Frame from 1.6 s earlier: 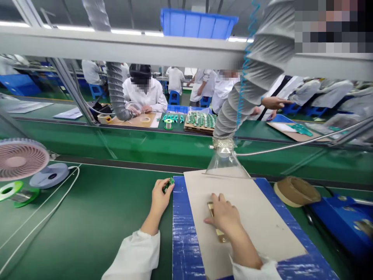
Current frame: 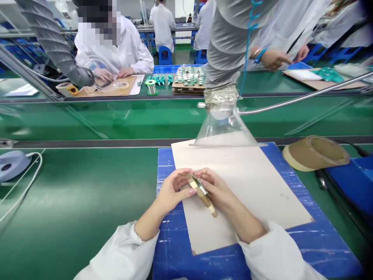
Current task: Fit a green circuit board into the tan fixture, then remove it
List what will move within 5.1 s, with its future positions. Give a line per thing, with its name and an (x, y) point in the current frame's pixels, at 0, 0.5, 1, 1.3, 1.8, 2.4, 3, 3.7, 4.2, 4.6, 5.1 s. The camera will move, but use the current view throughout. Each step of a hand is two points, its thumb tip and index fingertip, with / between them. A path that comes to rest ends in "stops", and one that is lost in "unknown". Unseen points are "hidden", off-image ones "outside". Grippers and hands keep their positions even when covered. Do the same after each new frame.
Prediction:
green circuit board: (199, 184) (197, 177) (190, 183) (191, 186) (188, 189) (185, 186) (188, 184) (189, 177) (187, 182) (185, 182) (182, 185)
tan fixture with taped ends: (202, 195) (195, 192) (194, 188) (191, 190) (189, 198) (187, 191) (191, 190) (193, 190) (189, 196) (186, 192) (183, 192)
left hand: (196, 191)/(192, 172) (190, 191)/(189, 170) (186, 196)/(189, 168) (186, 195)/(188, 168) (190, 187)/(190, 167) (189, 181)/(186, 171) (185, 176)/(186, 177) (179, 173)/(184, 164) (180, 177)/(190, 175) (188, 179)/(187, 175) (186, 178)/(184, 179)
right hand: (199, 179)/(196, 177) (200, 175)/(200, 186) (195, 188)/(190, 180) (193, 186)/(193, 175) (190, 190)/(195, 172) (190, 192)/(191, 176) (192, 187)/(191, 182) (198, 175)/(187, 172) (188, 192)/(183, 183) (185, 191)/(183, 183) (186, 190)/(184, 188)

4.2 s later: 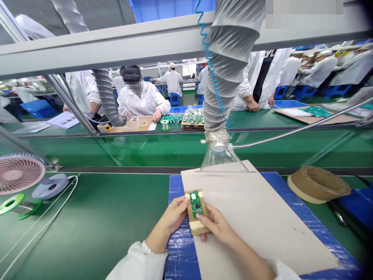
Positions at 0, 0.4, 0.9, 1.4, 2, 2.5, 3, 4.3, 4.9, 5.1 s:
green circuit board: (196, 204) (194, 205) (192, 208) (198, 208) (201, 208) (205, 209) (203, 210) (194, 205) (194, 203) (195, 202)
left hand: (190, 199)/(198, 199) (197, 202)/(196, 200) (195, 202)/(194, 204) (194, 208)/(196, 189) (201, 222)/(198, 191) (194, 212)/(198, 191) (196, 214)/(200, 192) (195, 203)/(195, 197) stops
right hand: (197, 214)/(193, 209) (194, 215)/(193, 210) (195, 214)/(194, 214) (203, 213)/(197, 216) (203, 217)/(205, 205) (206, 217)/(209, 206) (203, 217)/(207, 208) (199, 210)/(201, 205) (198, 211)/(200, 203) (197, 214)/(202, 200)

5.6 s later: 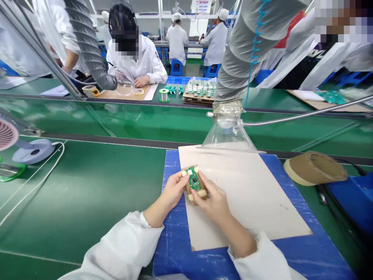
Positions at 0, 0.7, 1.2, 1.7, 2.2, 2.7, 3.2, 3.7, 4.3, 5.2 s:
green circuit board: (194, 178) (194, 178) (195, 177) (194, 180) (193, 186) (212, 189) (200, 201) (199, 202) (197, 203) (194, 205)
tan fixture with taped ends: (194, 185) (191, 187) (192, 187) (195, 187) (195, 191) (214, 196) (202, 209) (199, 209) stops
left hand: (192, 176)/(195, 174) (189, 177)/(192, 165) (187, 174)/(192, 165) (191, 177)/(195, 172) (196, 181)/(195, 178) (203, 196)/(197, 173) (191, 224)/(190, 185) unknown
right hand: (195, 190)/(199, 171) (198, 189)/(196, 172) (200, 188)/(195, 171) (197, 184)/(203, 168) (198, 185)/(200, 172) (221, 187)/(222, 179) (214, 210)/(215, 193) (191, 223)/(204, 200) (206, 224)/(205, 198) (200, 216)/(201, 196)

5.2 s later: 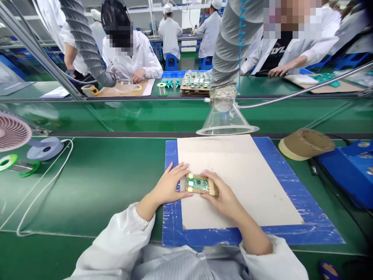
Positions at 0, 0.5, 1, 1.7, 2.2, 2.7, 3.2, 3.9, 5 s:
green circuit board: (198, 184) (198, 183) (197, 183) (198, 183) (198, 183) (197, 181) (198, 182) (200, 183) (247, 168)
right hand: (204, 192)/(203, 174) (204, 192)/(203, 175) (204, 192)/(203, 176) (204, 191)/(203, 175) (204, 191)/(203, 175) (204, 190)/(205, 173) (205, 191)/(207, 172) (207, 195)/(211, 172) (249, 170)/(253, 169)

